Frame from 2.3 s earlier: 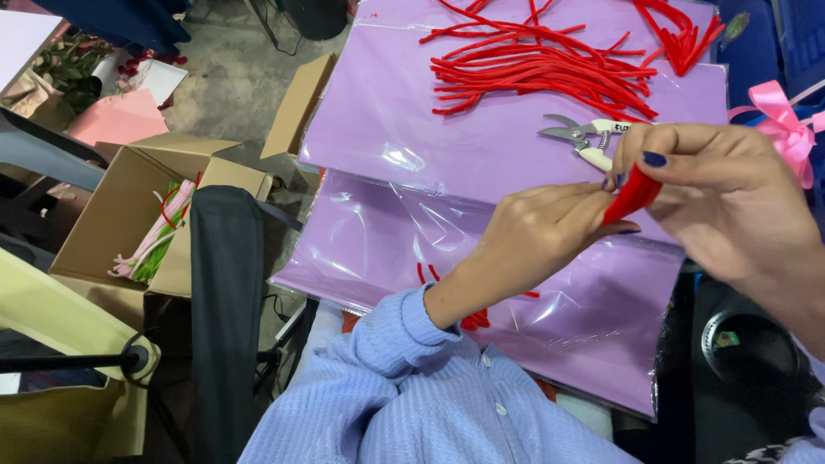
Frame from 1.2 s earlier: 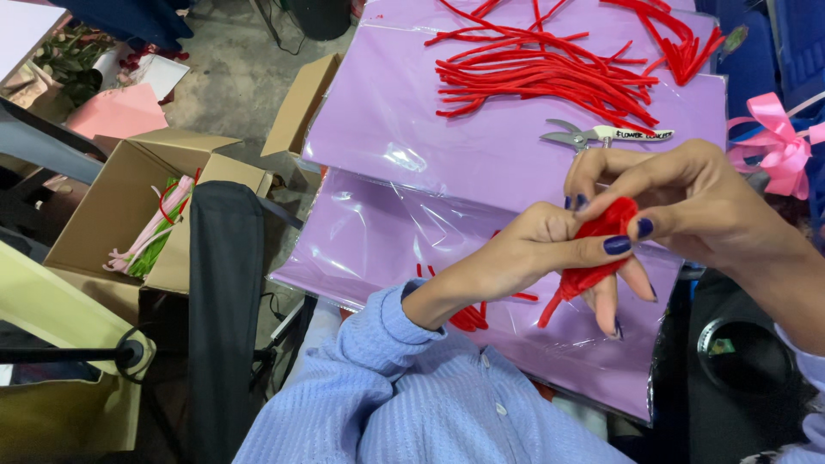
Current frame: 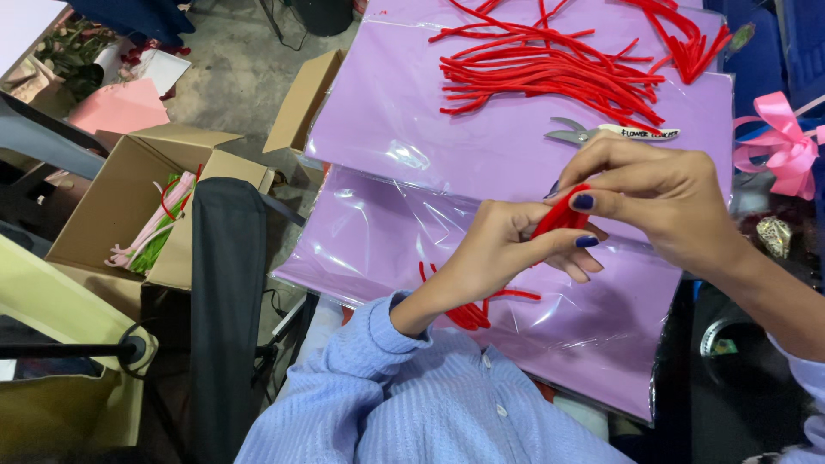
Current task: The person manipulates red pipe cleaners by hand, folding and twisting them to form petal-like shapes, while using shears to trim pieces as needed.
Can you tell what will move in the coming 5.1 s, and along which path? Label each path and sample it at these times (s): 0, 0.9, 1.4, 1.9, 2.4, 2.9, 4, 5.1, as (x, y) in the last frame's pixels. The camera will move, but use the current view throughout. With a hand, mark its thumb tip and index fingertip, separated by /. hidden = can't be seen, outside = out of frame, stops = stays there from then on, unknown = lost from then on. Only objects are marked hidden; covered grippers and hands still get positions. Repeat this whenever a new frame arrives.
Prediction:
red pipe cleaner petal: (563, 215) (561, 231) (516, 264) (474, 281) stops
bunch of red pipe cleaners: (548, 73) (548, 73) (548, 73) (548, 73) (552, 85) (537, 102) (527, 99) (527, 99)
red pipe cleaner: hidden hidden hidden hidden hidden hidden (587, 197) (591, 274)
left hand: (580, 237)/(598, 238) (564, 264)/(570, 291) (523, 279)/(489, 268) (505, 165)/(508, 161) (486, 117)/(479, 118) (464, 102)/(462, 105) (547, 155)/(549, 142) (589, 187)/(590, 195)
right hand: (577, 199)/(562, 206) (565, 234)/(549, 228) (662, 157)/(627, 166) (631, 161)/(617, 159) (621, 171)/(614, 172) (598, 184)/(596, 180) (647, 169)/(631, 135) (591, 217)/(603, 218)

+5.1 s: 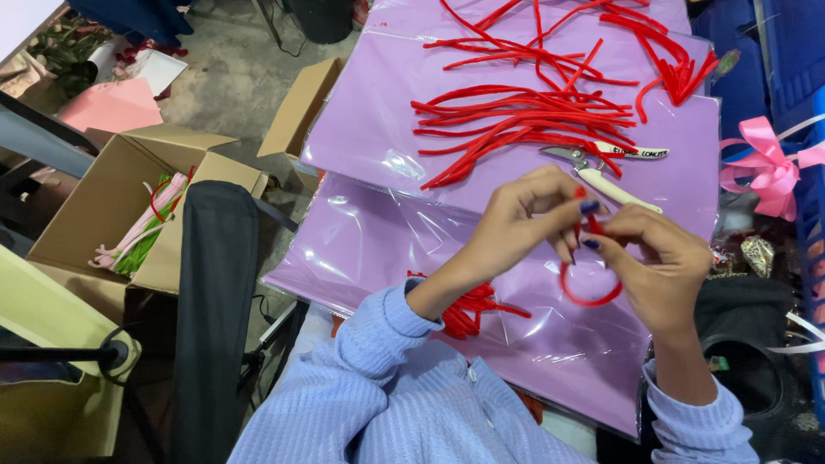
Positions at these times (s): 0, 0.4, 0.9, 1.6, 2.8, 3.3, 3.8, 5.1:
red pipe cleaner: (586, 290) (542, 195) (534, 179) (537, 167) (531, 174) (535, 170) (522, 167) (341, 207)
left hand: (586, 205)/(587, 212) (499, 137)/(492, 146) (478, 125)/(476, 129) (487, 113)/(486, 117) (471, 117)/(478, 123) (471, 118)/(474, 127) (459, 117)/(469, 133) (442, 190)/(419, 184)
right hand: (586, 234)/(599, 235) (569, 240)/(574, 239) (569, 227)/(583, 228) (569, 227)/(573, 226) (565, 220)/(573, 224) (584, 208)/(601, 184) (590, 209)/(600, 200) (521, 217)/(508, 200)

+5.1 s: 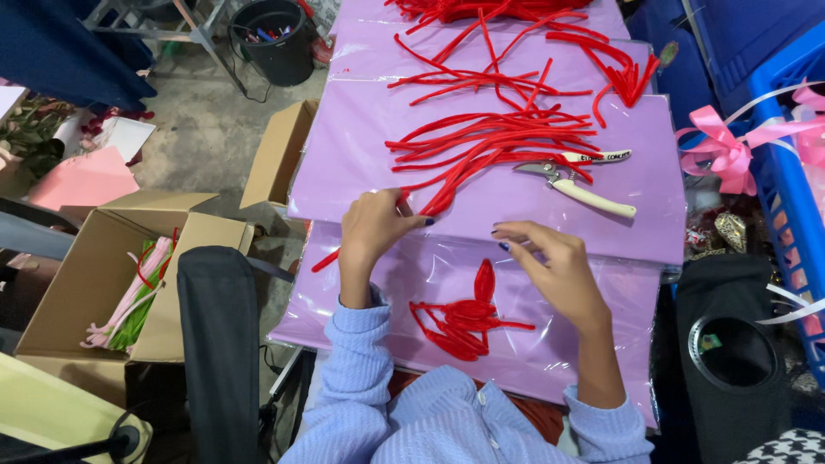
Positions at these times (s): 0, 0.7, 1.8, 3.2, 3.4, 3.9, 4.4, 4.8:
red pipe cleaner: (335, 255) (448, 239) (506, 242) (547, 274) (537, 262) (400, 197) (426, 228) (428, 220)
red pipe cleaner: (410, 193) (508, 199) (551, 289) (600, 272) (584, 269) (475, 231) (462, 218) (454, 206)
left hand: (430, 223)/(407, 221) (478, 254)/(490, 240) (553, 242)/(568, 220) (591, 279)/(600, 261) (586, 262)/(589, 254) (429, 170)/(423, 187) (408, 161)/(405, 176) (392, 163)/(391, 179)
right hand: (509, 242)/(495, 228) (540, 224)/(537, 176) (599, 244)/(582, 246) (621, 232)/(657, 246) (607, 227)/(640, 241) (511, 278)/(502, 275) (495, 264)/(492, 263) (501, 246)/(510, 250)

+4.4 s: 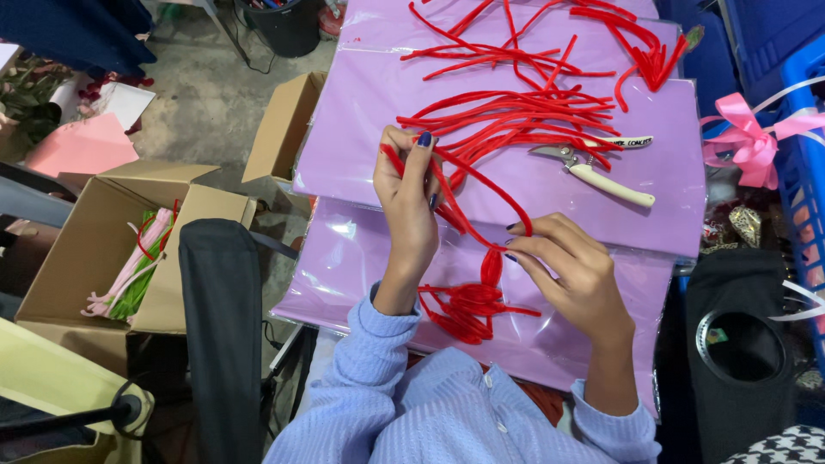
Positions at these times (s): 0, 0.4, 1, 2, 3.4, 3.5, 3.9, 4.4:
red pipe cleaner: (441, 209) (443, 201) (451, 207) (477, 176) (426, 198) (424, 198) (444, 204) (470, 213)
red pipe cleaner: (480, 200) (472, 188) (482, 183) (465, 161) (425, 187) (426, 184) (449, 190) (473, 203)
white-handled shears: (579, 156) (579, 156) (579, 156) (570, 185) (537, 221) (527, 224) (552, 212) (562, 206)
left hand: (425, 138)/(421, 154) (408, 139)/(406, 155) (420, 143)/(419, 158) (512, 166)/(524, 152) (475, 156)/(471, 151) (472, 155)/(469, 151) (496, 167)/(492, 161) (514, 188)/(524, 185)
right hand: (511, 249)/(508, 248) (519, 231)/(529, 236) (542, 212)/(543, 214) (585, 216)/(601, 219) (597, 283)/(571, 272) (588, 283)/(562, 272) (618, 272)/(587, 258) (587, 302)/(528, 221)

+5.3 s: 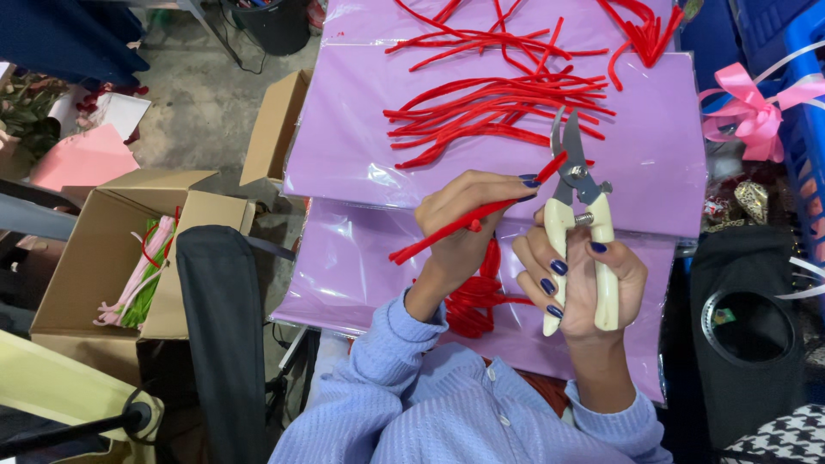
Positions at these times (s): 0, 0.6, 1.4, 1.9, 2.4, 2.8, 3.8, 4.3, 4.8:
red pipe cleaner: (474, 224) (412, 207) (382, 201) (444, 219) (471, 220) (390, 228) (483, 198) (434, 185) (467, 201)
red pipe cleaner: (477, 214) (417, 190) (219, 166) (327, 137) (343, 150) (188, 213) (488, 162) (435, 148) (489, 137)
short red pipe cleaner piece: hidden hidden hidden hidden hidden hidden (520, 188) (514, 239) (672, 216)
white-handled shears: (579, 201) (548, 223) (462, 264) (517, 215) (536, 217) (545, 250) (592, 135) stops
left hand: (520, 188)/(528, 191) (449, 163)/(451, 167) (284, 194)/(306, 211) (368, 178)/(374, 202) (393, 215)/(419, 246) (270, 248)/(306, 253) (531, 189)/(542, 184) (463, 159)/(492, 169) (494, 179)/(502, 240)
right hand: (591, 249)/(533, 211) (597, 282)/(498, 243) (510, 301)/(433, 305) (559, 252)/(481, 237) (554, 250)/(512, 244) (549, 308)/(529, 238) (544, 260)/(543, 256) (586, 306)/(570, 297) (715, 241)/(734, 240)

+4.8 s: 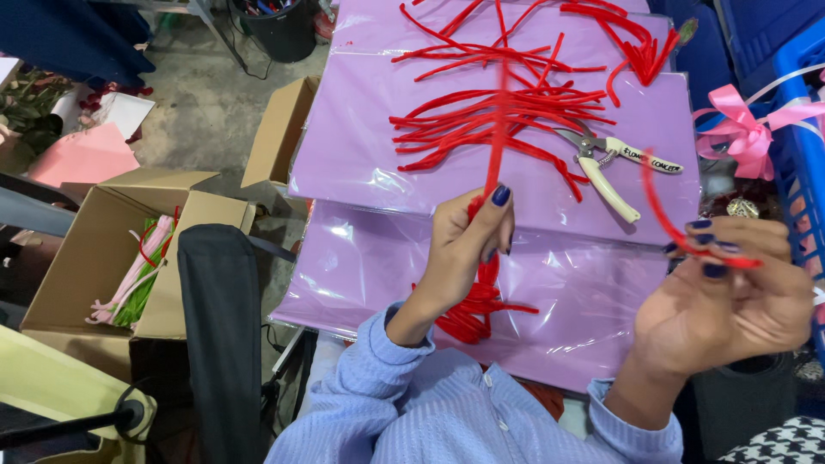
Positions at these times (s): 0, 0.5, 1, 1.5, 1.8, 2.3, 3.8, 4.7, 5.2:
red pipe cleaner: (474, 209) (486, 207) (518, 266) (510, 252) (504, 255) (503, 245) (474, 228) (472, 225) (529, 227)
red pipe cleaner: (498, 148) (494, 153) (584, 211) (568, 188) (542, 181) (573, 185) (466, 160) (472, 151) (570, 163)
short red pipe cleaner piece: (670, 229) (593, 255) (595, 275) (587, 289) (583, 292) (567, 298) (557, 243) (541, 243) (560, 290)
left hand: (502, 189)/(507, 248) (529, 196)/(553, 185) (585, 256)/(593, 229) (591, 261)/(600, 247) (584, 258)/(585, 250) (573, 273)/(572, 271) (521, 219)/(516, 227) (520, 217)/(516, 222) (565, 238)/(556, 246)
right hand: (712, 254)/(729, 253) (687, 299)/(689, 298) (616, 248)/(636, 244) (608, 264)/(624, 267) (600, 269)/(618, 266) (584, 276)/(591, 277) (552, 261)/(582, 232) (550, 254)/(557, 253) (571, 280)/(580, 212)

